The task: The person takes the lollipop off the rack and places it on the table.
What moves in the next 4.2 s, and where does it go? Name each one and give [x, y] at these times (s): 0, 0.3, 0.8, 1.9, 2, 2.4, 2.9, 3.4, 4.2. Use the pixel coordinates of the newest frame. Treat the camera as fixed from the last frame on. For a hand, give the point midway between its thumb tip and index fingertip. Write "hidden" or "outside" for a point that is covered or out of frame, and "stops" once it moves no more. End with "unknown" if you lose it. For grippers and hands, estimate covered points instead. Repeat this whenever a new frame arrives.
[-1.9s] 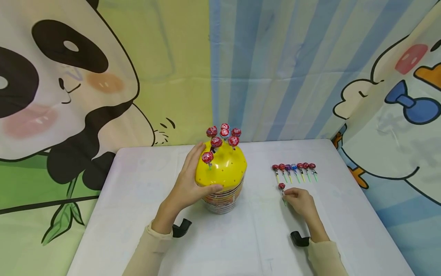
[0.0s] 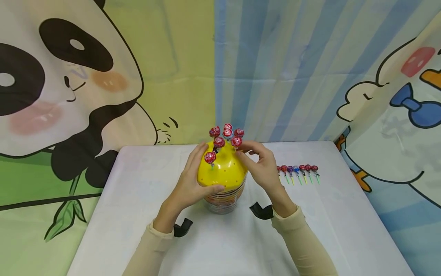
red lollipop with yellow stick: [236, 143] [236, 142] [249, 140] [292, 181] [291, 183] [289, 187] stops
right hand: [236, 150] [234, 150] [246, 149] [292, 190] [292, 193] [290, 196] [290, 197] [287, 187] [241, 165]

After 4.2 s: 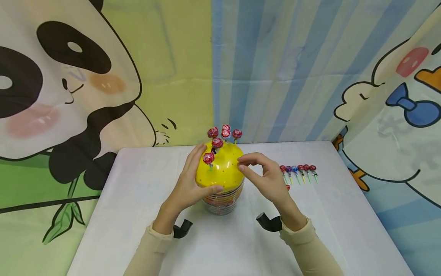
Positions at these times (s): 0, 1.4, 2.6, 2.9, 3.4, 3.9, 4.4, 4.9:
red lollipop with green stick: [209, 159] [221, 155] [301, 183] [297, 187] stops
right hand: [239, 165] [219, 165] [300, 190] [298, 195] [296, 196] [295, 189] [265, 161] [227, 155]

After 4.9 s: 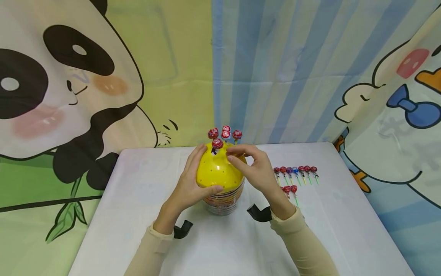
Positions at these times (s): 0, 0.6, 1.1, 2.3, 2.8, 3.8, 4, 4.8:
dark red lollipop: [218, 144] [218, 144] [228, 141] [305, 181] [302, 186] hidden hidden [300, 184]
right hand: [227, 155] [217, 154] [227, 151] [307, 192] [305, 197] [282, 166] [260, 153] [237, 141]

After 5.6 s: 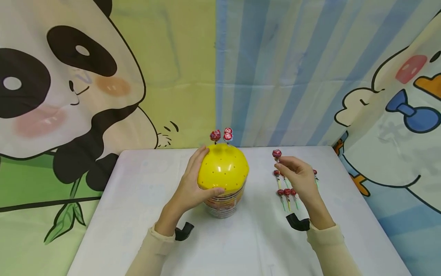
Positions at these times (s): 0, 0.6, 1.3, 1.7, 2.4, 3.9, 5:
dark red lollipop: [277, 155] [306, 181] [309, 189] stops
red, white and blue lollipop: [228, 137] [228, 137] [228, 137] [228, 137] [228, 137] [234, 133] [319, 165]
right hand: [277, 164] [307, 188] [311, 196] [311, 197] [306, 172] [230, 142] [315, 173]

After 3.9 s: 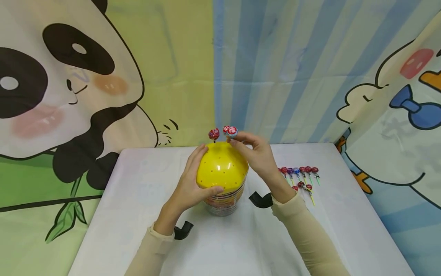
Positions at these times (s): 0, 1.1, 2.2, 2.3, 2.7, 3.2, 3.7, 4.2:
red, white and blue lollipop: [232, 132] [320, 164] [315, 187] stops
red, white and blue lollipop: [226, 130] [226, 130] [226, 130] [226, 130] [226, 130] [226, 130] [228, 131] [239, 124]
right hand: [229, 141] [317, 172] [319, 195] [320, 194] [301, 163] [242, 139] [225, 139] [238, 136]

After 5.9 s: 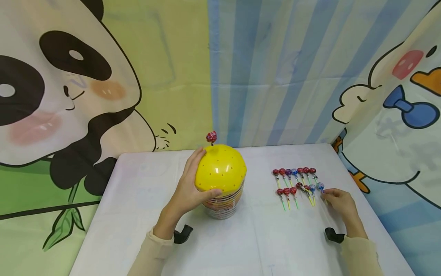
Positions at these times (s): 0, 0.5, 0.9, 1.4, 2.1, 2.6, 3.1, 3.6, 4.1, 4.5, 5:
dark red lollipop: [212, 137] [212, 137] [212, 137] [212, 137] [212, 137] [212, 138] [223, 129] [265, 156] [285, 189] [288, 205] [289, 211]
right hand: [323, 195] [323, 195] [324, 193] [296, 162] [219, 143] [210, 146] [220, 139] [264, 165] [285, 198] [291, 214] [291, 220]

